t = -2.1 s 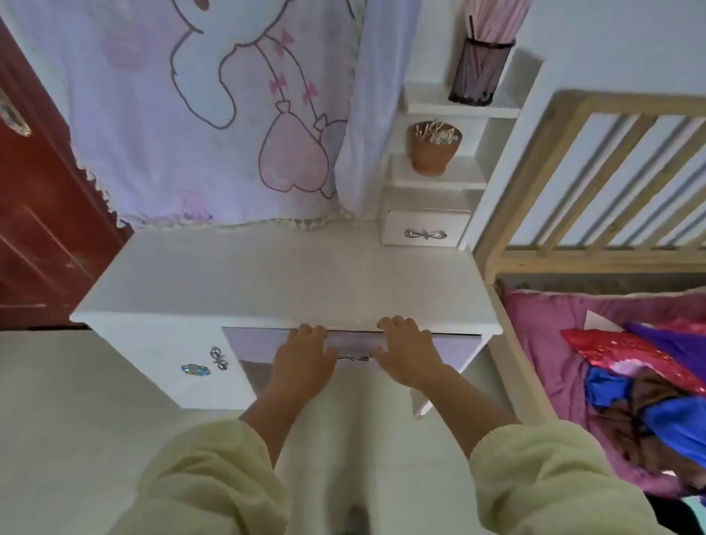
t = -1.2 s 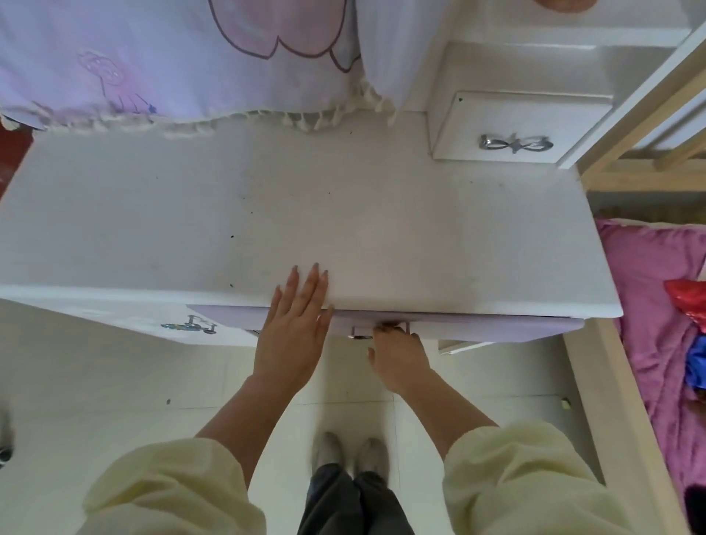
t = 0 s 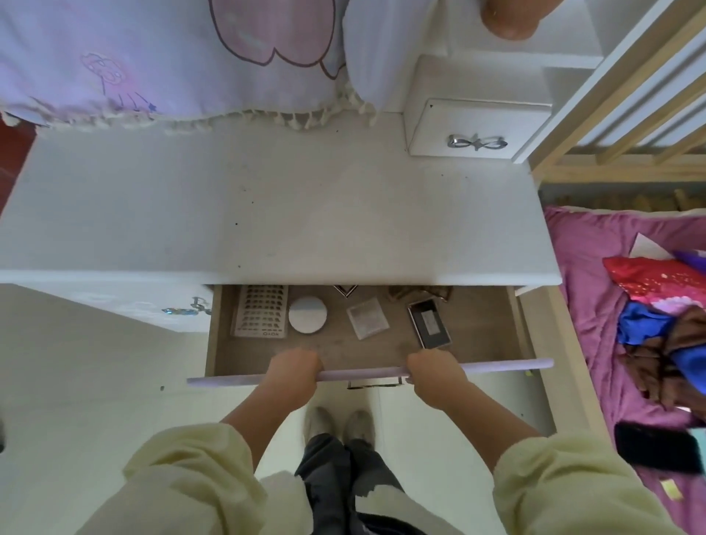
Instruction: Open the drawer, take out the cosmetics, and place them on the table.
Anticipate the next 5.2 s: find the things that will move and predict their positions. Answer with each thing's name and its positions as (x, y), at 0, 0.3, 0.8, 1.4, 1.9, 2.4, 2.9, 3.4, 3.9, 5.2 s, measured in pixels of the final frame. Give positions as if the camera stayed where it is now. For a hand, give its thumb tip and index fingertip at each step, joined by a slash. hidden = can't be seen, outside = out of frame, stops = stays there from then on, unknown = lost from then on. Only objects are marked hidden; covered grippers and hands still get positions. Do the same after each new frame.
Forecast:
wide wooden drawer with lilac front: (367, 346) (366, 367) (354, 356) stops
round white powder jar: (308, 314) (308, 314) (303, 317) (314, 316) (218, 256) (75, 141) (81, 116) (80, 124) stops
clear square pastel palette: (367, 319) (367, 319) (358, 322) (356, 326) (301, 240) (141, 134) (123, 120) (134, 129) stops
clear false eyelash tray: (261, 310) (261, 310) (261, 310) (261, 310) (261, 310) (261, 310) (261, 310) (261, 310) (261, 310) (286, 325)
silver square compact: (346, 289) (346, 289) (346, 289) (346, 289) (346, 289) hidden hidden hidden hidden (334, 324)
left hand: (306, 372)/(313, 376) (301, 397)/(310, 404) (317, 342)/(298, 303) (328, 335)/(310, 309) (258, 264)/(220, 238) (115, 159)/(68, 125) (105, 136)/(80, 93) (104, 147)/(88, 106) (216, 240)/(219, 236) (305, 341)/(260, 304)
right hand: (418, 374)/(416, 370) (417, 397)/(414, 392) (357, 340)/(379, 317) (348, 341)/(362, 334) (302, 248)/(334, 233) (165, 143)/(177, 157) (132, 127)/(155, 134) (142, 135)/(157, 134) (254, 240)/(255, 238) (324, 341)/(359, 326)

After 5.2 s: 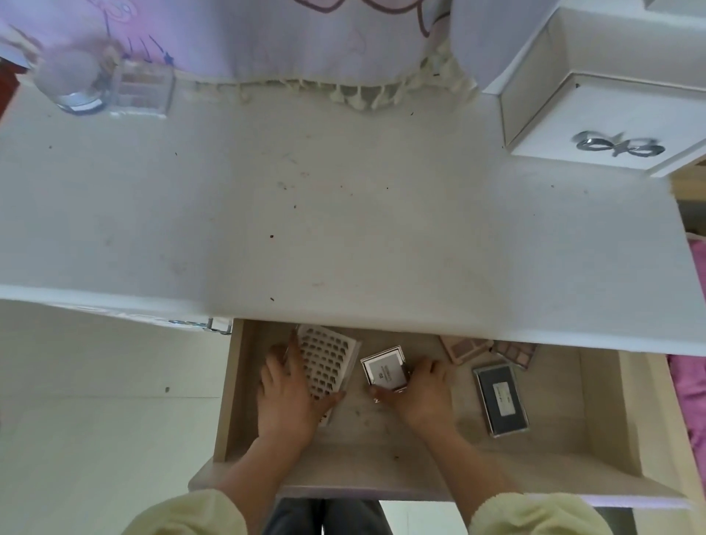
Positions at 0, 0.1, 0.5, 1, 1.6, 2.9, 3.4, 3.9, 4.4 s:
clear false eyelash tray: (323, 366) (322, 366) (324, 373) (329, 394) (222, 313) (238, 124) (222, 113) stops
silver square compact: (385, 371) (384, 372) (381, 392) (383, 392) (327, 295) (296, 99) stops
left hand: (345, 389)/(290, 333) (348, 395)/(285, 340) (345, 400)/(297, 357) (338, 403)/(325, 379) (213, 318)/(216, 305) (240, 107)/(199, 58) (236, 109)/(202, 64) (286, 162)/(281, 147) (448, 388)/(445, 364)
right hand: (368, 387)/(411, 368) (366, 391)/(409, 370) (358, 407)/(404, 377) (375, 406)/(381, 400) (321, 298)/(333, 297) (296, 96)/(319, 108) (291, 99)/(322, 102) (356, 167)/(371, 162) (501, 373)/(500, 354)

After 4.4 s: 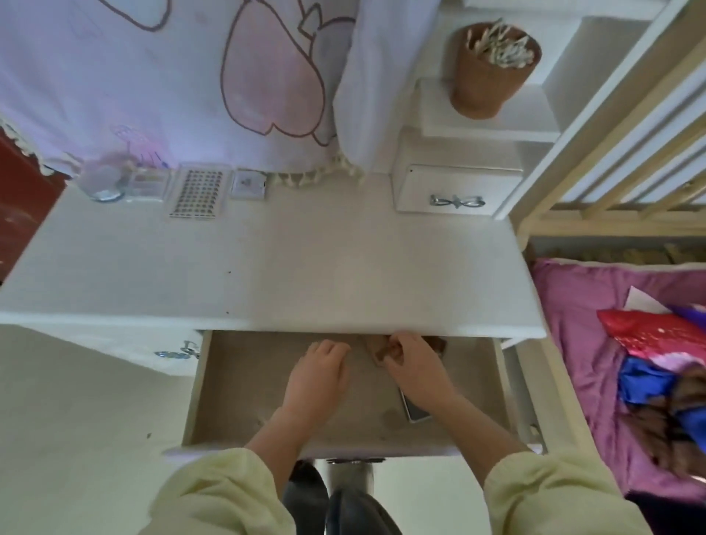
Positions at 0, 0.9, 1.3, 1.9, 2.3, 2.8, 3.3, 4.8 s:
orange-brown eyeshadow palette: (377, 347) (396, 351) (378, 364) (378, 370) (370, 388) (323, 269) (297, 206) (297, 193)
black rectangular case with white label: (414, 406) (415, 390) (413, 398) (411, 403) (416, 407) (383, 284) (345, 216) (337, 203)
left hand: (344, 362)/(348, 351) (410, 354)/(393, 347) (376, 390)/(363, 347) (376, 383)/(364, 365) (370, 385)/(358, 386) (316, 273)/(315, 269) (290, 192)/(284, 189) (305, 220)/(295, 206)
right hand: (386, 354)/(388, 343) (409, 403)/(434, 383) (405, 409)/(432, 389) (402, 415)/(420, 395) (417, 410)/(417, 402) (387, 287)/(391, 287) (345, 217)/(350, 219) (341, 212)/(366, 192)

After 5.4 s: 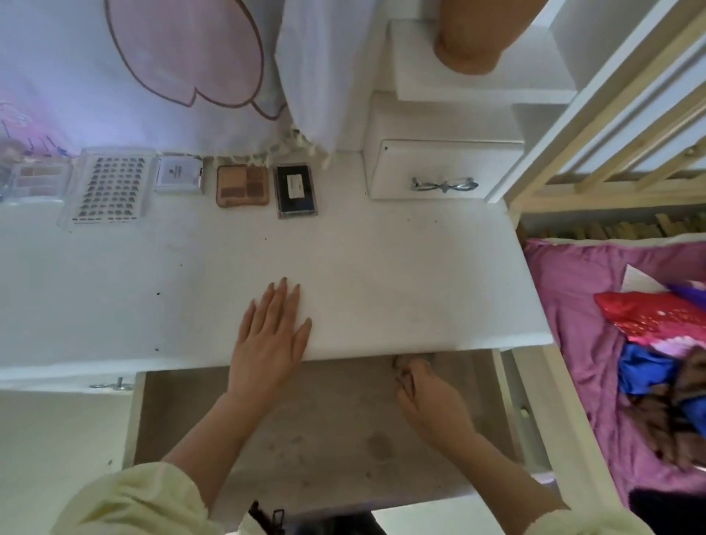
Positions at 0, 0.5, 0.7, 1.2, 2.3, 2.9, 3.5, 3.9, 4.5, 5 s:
wide wooden drawer with lilac front: (325, 443) (325, 443) (325, 443) (325, 443) (325, 443) (325, 443) (325, 443) (326, 421) (324, 403) (327, 398)
dark nine-pan eyeshadow palette: (410, 365) (404, 369) (396, 383) (373, 375) (340, 192) stops
left hand: (306, 322)/(293, 288) (304, 325)/(294, 290) (305, 325)/(295, 289) (311, 328)/(296, 285) (295, 302)/(264, 259) (288, 301)/(261, 258) (328, 477)/(313, 466) (328, 508)/(309, 481) (318, 480)/(298, 468) (324, 453)/(304, 379)
right hand: (396, 380)/(402, 369) (387, 382)/(411, 358) (379, 399)/(421, 363) (374, 381)/(371, 358) (342, 203)/(354, 210) (348, 214)/(362, 215) (374, 462)/(380, 449) (396, 495)/(395, 468) (392, 452)/(396, 435) (398, 446)/(393, 405)

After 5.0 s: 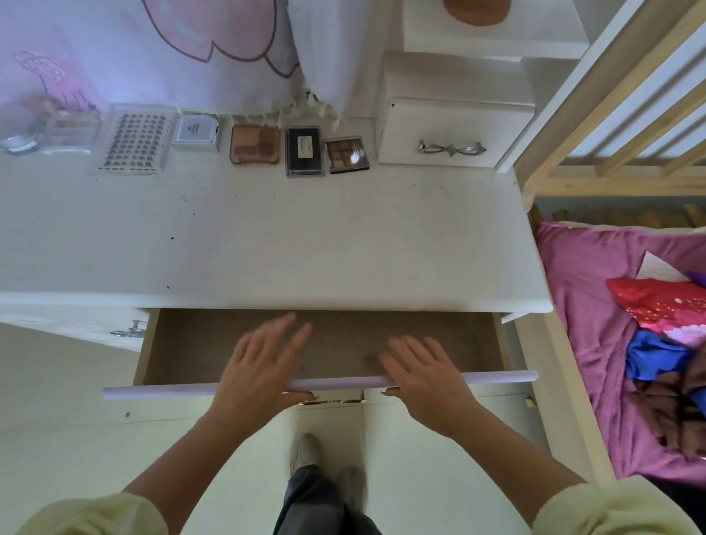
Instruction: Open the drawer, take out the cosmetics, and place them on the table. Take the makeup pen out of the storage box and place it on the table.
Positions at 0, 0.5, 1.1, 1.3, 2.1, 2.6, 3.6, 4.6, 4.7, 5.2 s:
wide wooden drawer with lilac front: (325, 355) (325, 353) (324, 323) (323, 322) (327, 327) (327, 327) hidden hidden hidden hidden
left hand: (317, 395)/(302, 326) (317, 390)/(295, 293) (300, 319)/(303, 275) (300, 312)/(302, 274) (303, 323)/(295, 278) outside unknown
right hand: (389, 399)/(387, 359) (384, 385)/(394, 293) (385, 316)/(393, 271) (385, 314)/(390, 272) (364, 323)/(366, 278) outside/(131, 496) unknown

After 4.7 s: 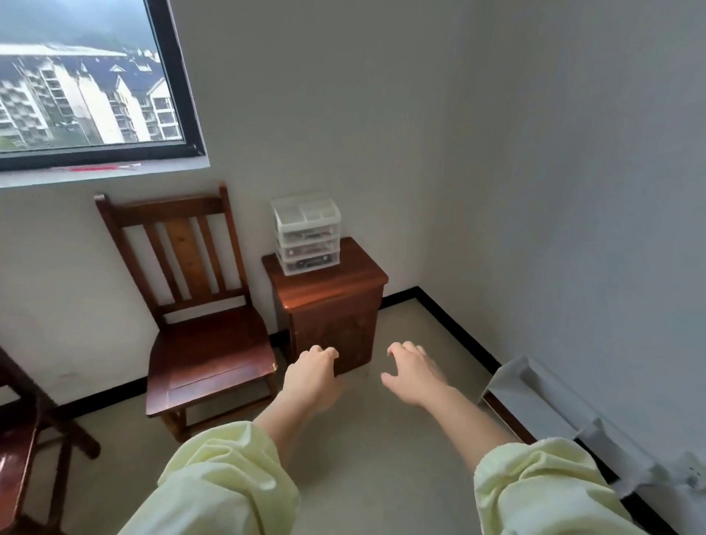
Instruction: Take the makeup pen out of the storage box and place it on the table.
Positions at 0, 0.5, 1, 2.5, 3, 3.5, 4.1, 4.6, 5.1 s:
small clear plastic organizer drawer: (310, 263) (310, 263) (310, 263) (316, 248) (316, 247) stops
bunch of black and red makeup pens: hidden hidden hidden (311, 190) (311, 190) (311, 190) (310, 203) stops
left hand: (340, 373)/(338, 348) (315, 263)/(312, 255) (297, 225)/(296, 220) (299, 248)/(298, 242) (289, 244)/(298, 247) (307, 235)/(307, 238) (305, 245)/(305, 233) (298, 244)/(304, 242) (302, 245)/(307, 244)
right hand: (384, 368)/(388, 351) (340, 259)/(343, 252) (316, 236)/(321, 236) (335, 229)/(334, 234) (339, 238)/(340, 242) (341, 226)/(349, 229) (314, 235)/(315, 228) (320, 236)/(320, 236) (321, 237)/(321, 236)

